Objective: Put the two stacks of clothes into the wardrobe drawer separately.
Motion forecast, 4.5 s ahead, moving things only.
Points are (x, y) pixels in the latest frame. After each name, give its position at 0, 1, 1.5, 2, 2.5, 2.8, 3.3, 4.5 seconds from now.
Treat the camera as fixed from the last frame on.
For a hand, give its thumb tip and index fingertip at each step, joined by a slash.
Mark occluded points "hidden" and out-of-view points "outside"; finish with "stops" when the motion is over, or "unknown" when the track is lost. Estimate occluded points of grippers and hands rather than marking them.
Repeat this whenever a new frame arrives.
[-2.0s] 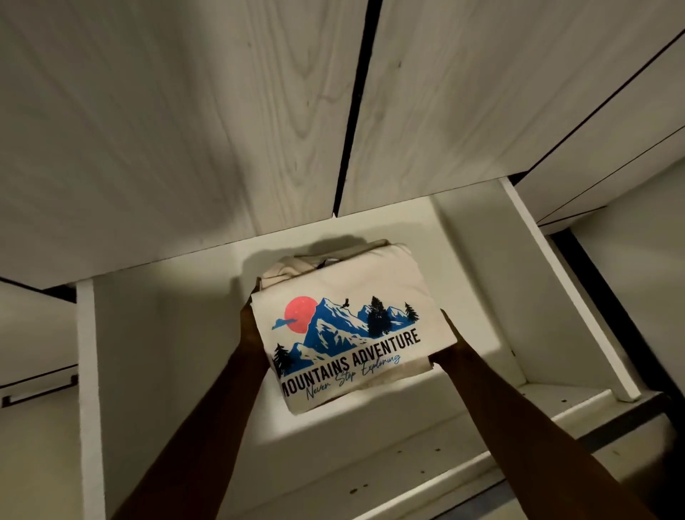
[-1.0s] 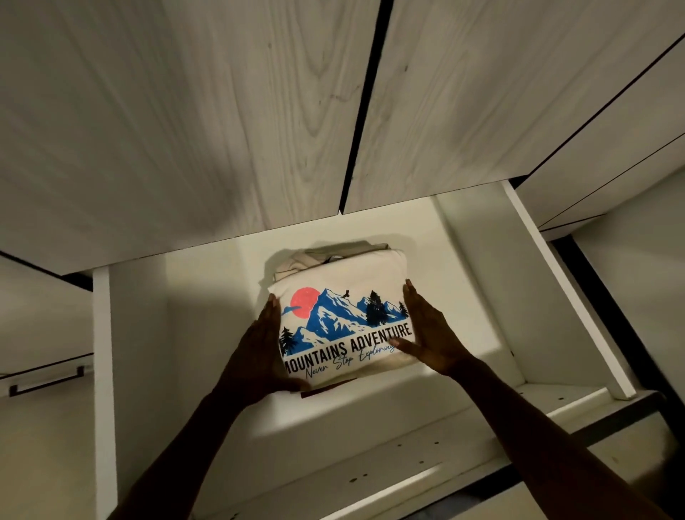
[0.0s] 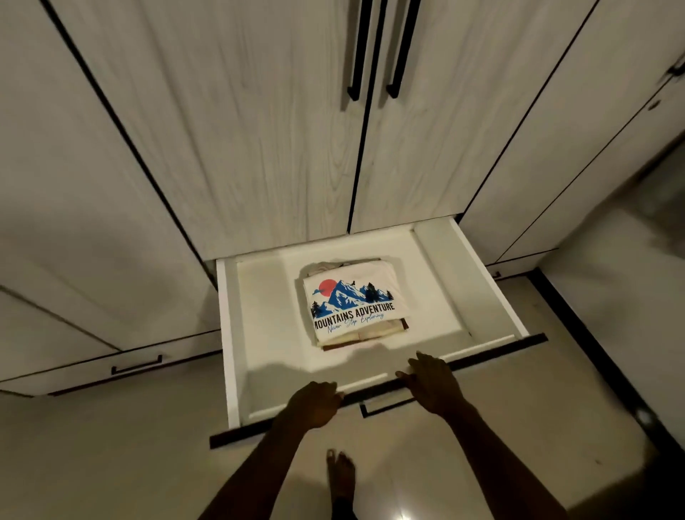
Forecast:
white wardrobe drawer with black handle: (362, 332) (359, 329) (346, 281) (337, 255) stops
left hand: (338, 394)/(329, 393) (345, 450)/(321, 385) (329, 356)/(306, 302) (336, 281)/(294, 252) (340, 269)/(295, 248) (320, 264)/(302, 246) (346, 253)/(343, 235) outside
right hand: (398, 366)/(415, 377) (394, 405)/(406, 356) (376, 317)/(376, 283) (344, 271)/(356, 234) (332, 271)/(358, 235) (343, 263)/(356, 235) (375, 270)/(387, 248) outside

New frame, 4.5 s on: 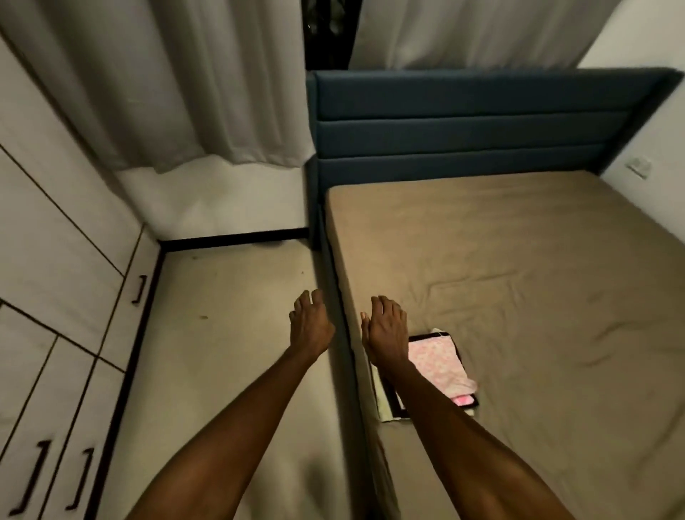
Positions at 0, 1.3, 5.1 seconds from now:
left hand: (322, 322)/(317, 295) (402, 365)/(387, 368) unknown
right hand: (366, 316)/(374, 306) (456, 367)/(458, 375) unknown

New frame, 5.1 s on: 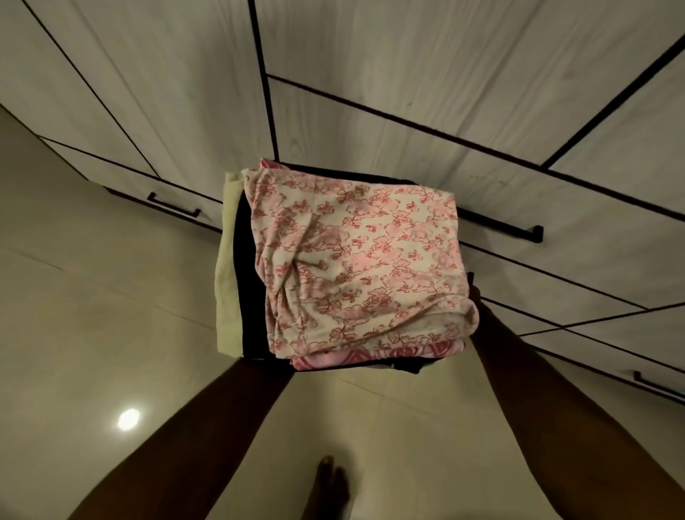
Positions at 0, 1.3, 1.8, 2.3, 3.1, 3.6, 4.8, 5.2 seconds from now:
clothes stack with pink floral top: hidden hidden (407, 416) (412, 356) (416, 341) (415, 344) (423, 390) (423, 390)
wardrobe drawer with yellow inner strip: hidden (410, 379) (410, 379) (410, 379) (410, 379) (410, 379) (419, 489) (425, 477)

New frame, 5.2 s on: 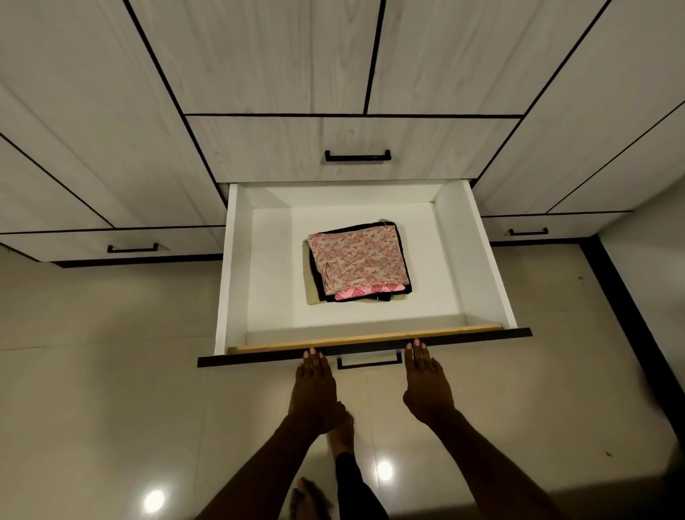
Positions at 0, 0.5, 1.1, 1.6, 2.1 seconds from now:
wardrobe drawer with yellow inner strip: (361, 286) (355, 241) (344, 181) (343, 177) (344, 174)
left hand: (345, 398)/(318, 352) (336, 337)/(315, 289) (330, 227)/(310, 188) (332, 202)/(310, 186) (337, 210)/(313, 183)
right hand: (411, 400)/(411, 353) (399, 344)/(399, 300) (375, 220)/(382, 187) (359, 212)/(379, 182) (356, 204)/(378, 182)

